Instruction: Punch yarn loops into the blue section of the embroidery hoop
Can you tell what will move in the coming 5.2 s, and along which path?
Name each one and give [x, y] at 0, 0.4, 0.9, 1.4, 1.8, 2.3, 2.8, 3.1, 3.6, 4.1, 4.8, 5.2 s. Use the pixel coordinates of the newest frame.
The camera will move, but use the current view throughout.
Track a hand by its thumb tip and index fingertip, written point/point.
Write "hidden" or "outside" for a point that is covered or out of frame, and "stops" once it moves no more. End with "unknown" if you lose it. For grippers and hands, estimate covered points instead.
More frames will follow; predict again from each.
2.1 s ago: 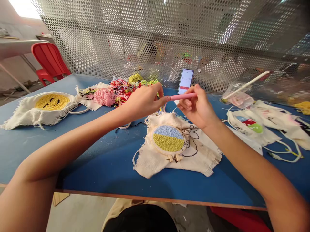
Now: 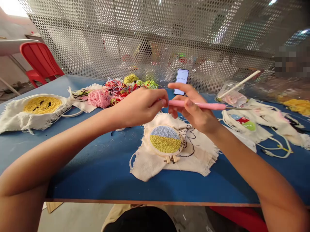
pink punch needle: [198, 105] [198, 102] [171, 103] [170, 107] [170, 107] [171, 106] [169, 108] [169, 109] [171, 112] [167, 113] [166, 110] [165, 107]
pink yarn strand: hidden hidden hidden hidden [162, 112] [163, 112] [161, 115] [160, 116] [159, 118] [158, 117] stops
left hand: [163, 101]/[163, 107] [167, 107]/[170, 95] [162, 101]/[159, 100] [164, 106]/[165, 97] [155, 108]/[160, 99] [150, 98]/[154, 101] [152, 101]/[156, 107] [152, 100]/[154, 103] [148, 105]/[142, 109] [147, 110]/[147, 112] [145, 107]/[146, 112] [150, 107]/[150, 112]
right hand: [185, 98]/[170, 91] [181, 100]/[179, 96] [166, 114]/[164, 106] [168, 109]/[165, 107] [168, 109]/[162, 106] [169, 109]/[164, 107] [168, 111]/[165, 110] [166, 111]/[164, 111] [166, 115]/[163, 110] [164, 114]/[162, 113] [164, 113]/[162, 110] [168, 109]/[161, 106]

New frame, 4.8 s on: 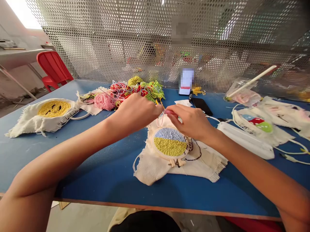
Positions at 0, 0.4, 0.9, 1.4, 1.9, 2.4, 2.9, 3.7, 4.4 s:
pink punch needle: [170, 112] [170, 109] [172, 110] [170, 109] [171, 113] [171, 119] [171, 119] [170, 115] [169, 113]
pink yarn strand: [162, 119] [162, 118] [164, 117] [163, 120] [162, 122] [162, 126] [164, 126] [162, 123] [164, 121]
left hand: [149, 109]/[150, 114] [154, 109]/[154, 114] [156, 107]/[158, 108] [162, 108]/[161, 110] [163, 104]/[159, 107] [161, 110]/[159, 112] [166, 114]/[165, 116] [165, 113]/[150, 112] [141, 103]/[139, 106]
right hand: [169, 115]/[167, 111] [173, 111]/[165, 107] [171, 112]/[169, 108] [170, 112]/[168, 112] [169, 113]/[168, 116] [171, 118]/[169, 122] [169, 120]/[165, 119] [168, 116]/[162, 115] [170, 115]/[163, 114]

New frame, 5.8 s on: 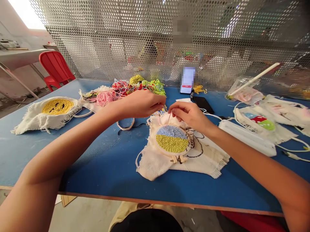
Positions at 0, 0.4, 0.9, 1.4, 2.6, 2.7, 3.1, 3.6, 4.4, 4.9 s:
pink punch needle: [173, 111] [172, 114] [171, 119] [172, 117] hidden hidden hidden hidden [177, 106] [186, 99]
pink yarn strand: [169, 119] [165, 120] hidden hidden [168, 118] [169, 117] [169, 117] [170, 119] [166, 114] [175, 113]
left hand: [161, 106]/[160, 109] [164, 109]/[160, 111] [163, 115]/[158, 116] [164, 113]/[160, 114] [164, 106]/[160, 108] [163, 105]/[158, 108] [162, 105]/[158, 109] [159, 106]/[155, 110] [161, 104]/[159, 109] [154, 96]/[148, 100]
right hand: [171, 110]/[169, 114] [169, 112]/[171, 118] [169, 119]/[168, 124] [171, 117]/[172, 125] [181, 114]/[169, 104] [181, 113]/[169, 100] [181, 113]/[170, 108] [180, 112]/[168, 96] [179, 109]/[171, 104] [186, 102]/[183, 100]

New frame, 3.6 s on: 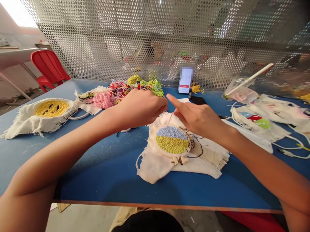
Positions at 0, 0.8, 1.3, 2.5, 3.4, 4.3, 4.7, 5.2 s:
pink punch needle: hidden [177, 107] [186, 99] [219, 79] [214, 81] [208, 83] [208, 83] [224, 74]
pink yarn strand: [170, 119] [166, 115] [175, 113] [181, 110] [183, 105] [175, 109] [174, 108] [180, 103]
left hand: [159, 107]/[154, 111] [161, 105]/[158, 110] [153, 97]/[148, 101] [157, 96]/[151, 101] [154, 98]/[151, 103] [156, 101]/[152, 106] [157, 103]/[153, 106] [157, 99]/[154, 102]
right hand: [180, 113]/[168, 97] [179, 109]/[171, 104] [186, 102]/[182, 101] [212, 76]/[213, 85] [207, 79]/[211, 87] [202, 80]/[204, 86] [202, 80]/[203, 85] [218, 71]/[222, 79]

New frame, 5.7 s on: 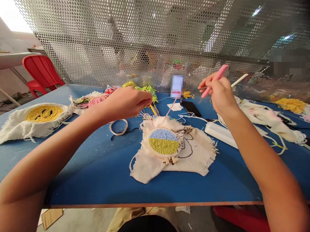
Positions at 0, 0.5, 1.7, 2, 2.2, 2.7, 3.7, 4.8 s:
pink punch needle: [214, 81] [190, 98] [172, 114] [171, 115] [170, 115] [170, 115] [160, 129] [155, 158]
pink yarn strand: [170, 108] [172, 113] [160, 121] [160, 122] [159, 122] [159, 122] [152, 133] [154, 139]
left hand: [148, 102]/[146, 105] [149, 102]/[142, 109] [152, 115]/[149, 118] [153, 116]/[149, 119] [153, 116]/[150, 118] [152, 116]/[150, 118] [147, 131]/[144, 131] [145, 160]/[146, 162]
right hand: [205, 82]/[207, 85] [190, 101]/[184, 102] [176, 114]/[173, 116] [175, 116]/[172, 117] [176, 116]/[172, 117] [175, 116]/[172, 118] [162, 133]/[160, 130] [164, 162]/[155, 154]

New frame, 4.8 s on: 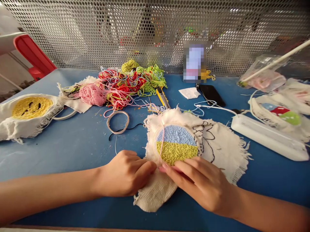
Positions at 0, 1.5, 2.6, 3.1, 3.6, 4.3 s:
pink punch needle: [165, 169] [168, 166] [178, 161] [181, 159] [180, 160] [173, 148]
pink yarn strand: [162, 142] [161, 140] [162, 137] [162, 137] [161, 137] [162, 133]
left hand: [150, 172]/[152, 173] [150, 170]/[160, 168] [147, 166]/[158, 165] [148, 165]/[156, 164] [148, 167]/[156, 166] [143, 151]/[145, 153]
right hand: [176, 174]/[165, 166] [181, 171]/[167, 162] [193, 160]/[178, 144] [189, 158]/[176, 151] [192, 157]/[179, 151] [196, 149]/[193, 142]

